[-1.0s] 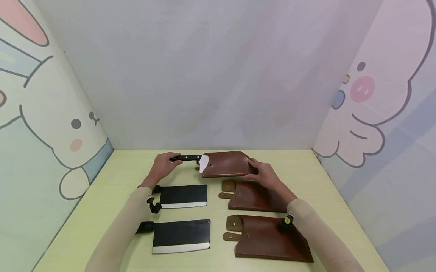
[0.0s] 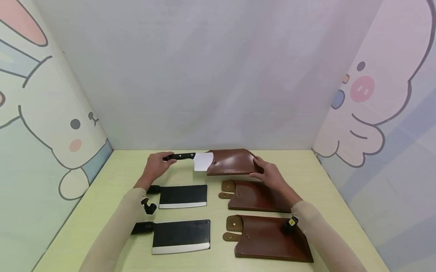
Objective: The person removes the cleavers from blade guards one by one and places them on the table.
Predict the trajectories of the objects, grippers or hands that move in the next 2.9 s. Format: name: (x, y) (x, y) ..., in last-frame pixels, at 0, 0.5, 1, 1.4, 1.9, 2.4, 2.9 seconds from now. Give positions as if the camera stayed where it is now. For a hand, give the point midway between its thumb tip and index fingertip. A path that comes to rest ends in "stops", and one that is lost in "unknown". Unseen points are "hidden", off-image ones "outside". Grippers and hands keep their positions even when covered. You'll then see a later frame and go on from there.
silver cleaver with black handle: (200, 160) (198, 159) (196, 159) (193, 158) (190, 157) (186, 157) (182, 157)
brown leather blade guard: (232, 162) (233, 162) (236, 161) (237, 161) (239, 160) (241, 159) (245, 158)
left hand: (173, 159) (170, 158) (167, 157) (164, 156) (160, 155) (155, 155) (148, 156)

